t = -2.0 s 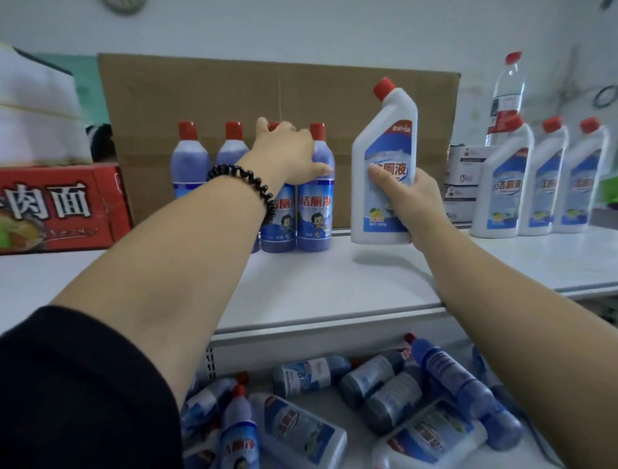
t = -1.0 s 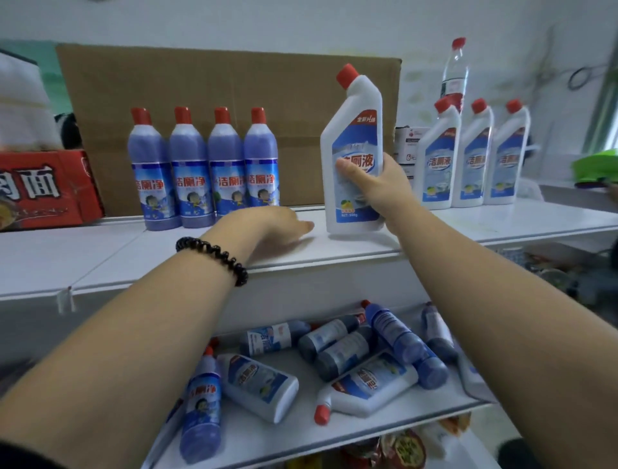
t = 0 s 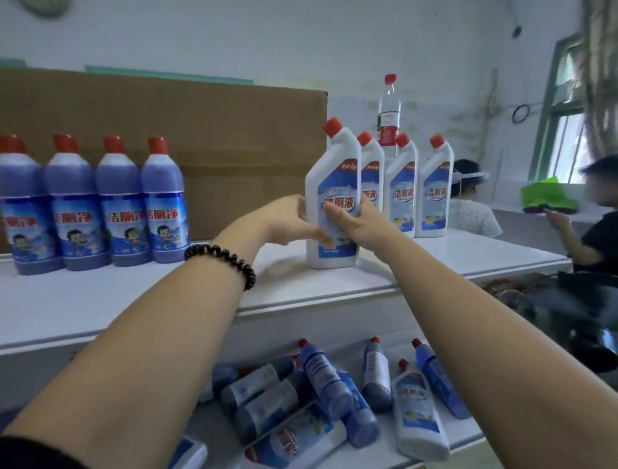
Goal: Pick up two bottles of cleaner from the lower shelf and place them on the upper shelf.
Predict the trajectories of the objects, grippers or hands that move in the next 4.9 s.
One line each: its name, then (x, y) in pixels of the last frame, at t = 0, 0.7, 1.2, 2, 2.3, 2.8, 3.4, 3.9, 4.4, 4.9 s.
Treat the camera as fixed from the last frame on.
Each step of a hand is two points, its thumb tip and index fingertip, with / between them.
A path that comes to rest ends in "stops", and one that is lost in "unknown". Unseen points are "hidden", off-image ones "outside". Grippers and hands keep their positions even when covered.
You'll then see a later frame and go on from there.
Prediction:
white angled-neck cleaner bottle: (334, 200) (322, 195) stops
left hand: (330, 234)/(323, 218) (331, 221)/(326, 203) (325, 219)/(322, 206) (249, 269)/(238, 273) outside unknown
right hand: (319, 203)/(327, 200) (372, 248)/(368, 240) (377, 248)/(371, 249) (314, 259)/(311, 259) (39, 323)/(63, 314) outside outside outside outside outside

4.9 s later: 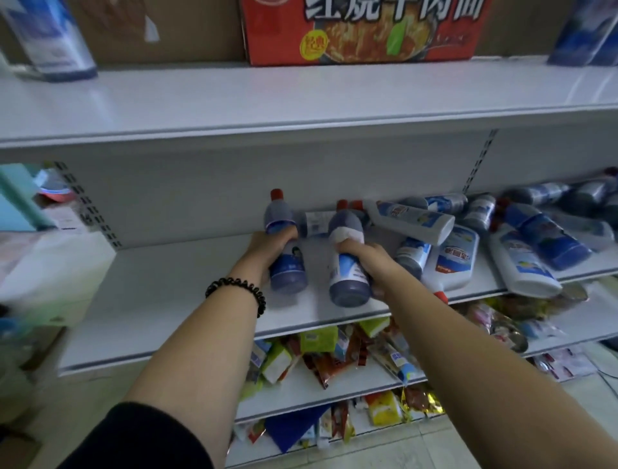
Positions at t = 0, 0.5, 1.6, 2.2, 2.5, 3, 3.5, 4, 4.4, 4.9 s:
blue cleaner bottle with cartoon label: (284, 244) (347, 267) outside outside outside outside outside outside outside outside
dark blue cleaner bottle with white label: (347, 256) (425, 267) hidden outside outside outside outside outside stops
left hand: (300, 236)/(293, 242) (379, 239)/(376, 262) unknown
right hand: (335, 246)/(341, 253) (420, 243)/(402, 252) unknown

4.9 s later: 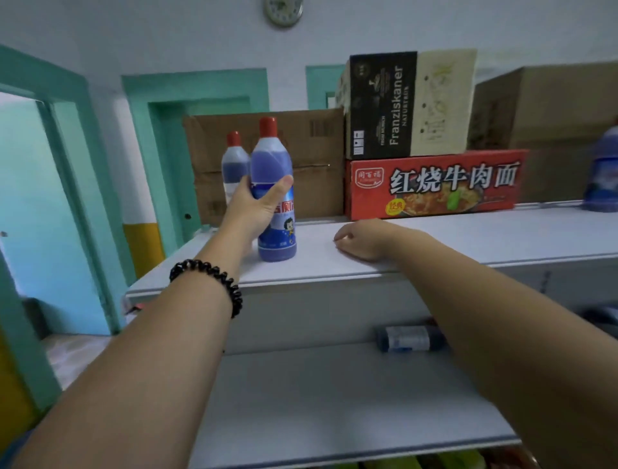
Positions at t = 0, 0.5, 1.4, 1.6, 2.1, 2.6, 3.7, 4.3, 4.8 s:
blue cleaner bottle with cartoon label: (273, 193) (427, 187) outside outside outside (613, 169) (617, 168) outside outside
left hand: (299, 176)/(279, 177) (470, 175)/(441, 169) outside outside outside outside outside outside outside/(601, 266)
right hand: (337, 242)/(334, 242) (535, 249)/(532, 249) outside outside outside outside outside outside outside

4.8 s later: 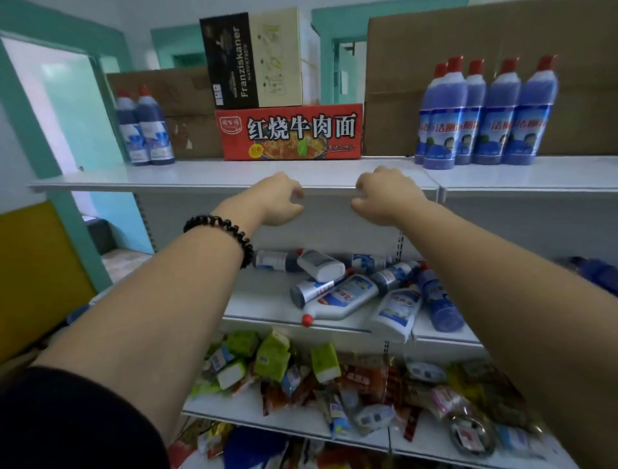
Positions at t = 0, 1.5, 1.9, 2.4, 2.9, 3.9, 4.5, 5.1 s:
dark blue cleaner bottle with white label: (276, 260) (281, 260) (279, 262) (254, 261) (228, 260) (305, 136) (322, 118) (135, 120)
white angled-neck cleaner bottle: (320, 265) (323, 261) (323, 257) (306, 254) (279, 262) (410, 164) (408, 109) (217, 111)
left hand: (301, 204)/(301, 194) (275, 266)/(277, 252) (281, 270)/(275, 256) (263, 247)/(264, 261) (240, 236)/(248, 258) (321, 105)/(332, 130) (345, 87)/(341, 107) (156, 94)/(158, 100)
right hand: (354, 199)/(361, 187) (307, 268)/(317, 253) (317, 259)/(320, 249) (300, 245)/(308, 254) (275, 256)/(278, 260) (422, 116)/(399, 148) (380, 93)/(407, 95) (181, 103)/(228, 93)

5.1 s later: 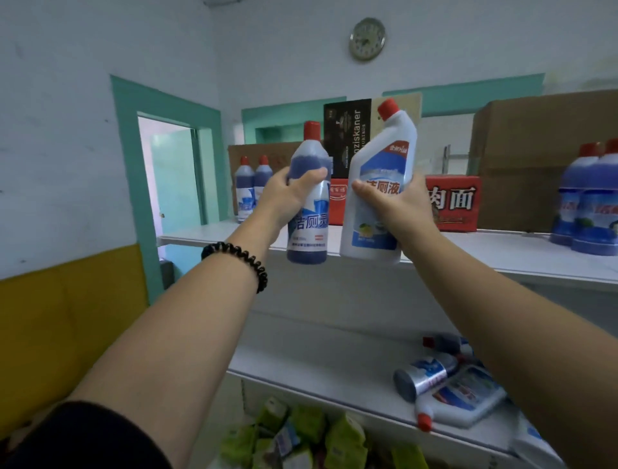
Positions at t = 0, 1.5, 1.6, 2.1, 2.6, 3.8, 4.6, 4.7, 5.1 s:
dark blue cleaner bottle with white label: (310, 196) (278, 190) (277, 190) (275, 190) (269, 189) (269, 191) hidden hidden hidden
white angled-neck cleaner bottle: (380, 189) (322, 191) (323, 191) (323, 191) (324, 191) (346, 194) outside outside outside
left hand: (324, 171)/(312, 175) (295, 181)/(285, 170) (294, 181)/(284, 170) (292, 181)/(279, 168) (284, 187)/(269, 165) (334, 238)/(326, 245) outside outside outside
right hand: (353, 182)/(385, 172) (316, 191)/(341, 183) (317, 191)/(342, 183) (317, 192)/(343, 185) (318, 195)/(344, 186) (341, 194)/(376, 183) outside outside outside

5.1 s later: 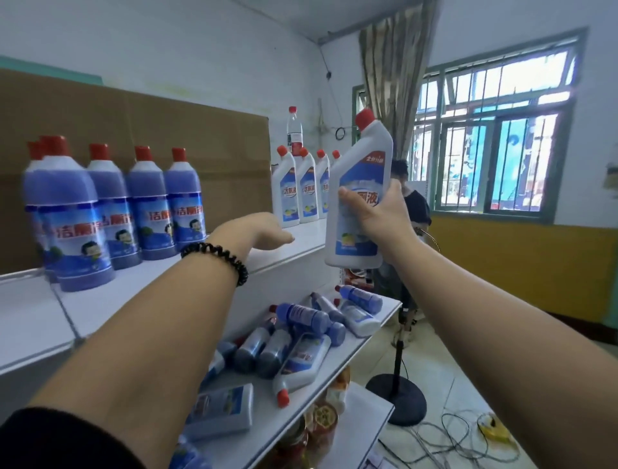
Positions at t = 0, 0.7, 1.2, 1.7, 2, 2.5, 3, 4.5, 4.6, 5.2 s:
white angled-neck cleaner bottle: (358, 196) (313, 186) (309, 188) (310, 188) (307, 187) (305, 187) (306, 188) hidden hidden hidden
left hand: (292, 237)/(279, 237) (274, 222)/(253, 224) (276, 229)/(257, 235) (275, 230)/(256, 234) (275, 231)/(256, 233) (276, 232)/(259, 239) (283, 239)/(269, 248) outside outside outside
right hand: (342, 188)/(369, 181) (299, 182)/(309, 174) (295, 192)/(298, 184) (296, 200)/(297, 191) (293, 199)/(298, 189) (294, 202)/(298, 199) (307, 229)/(313, 229) outside outside outside

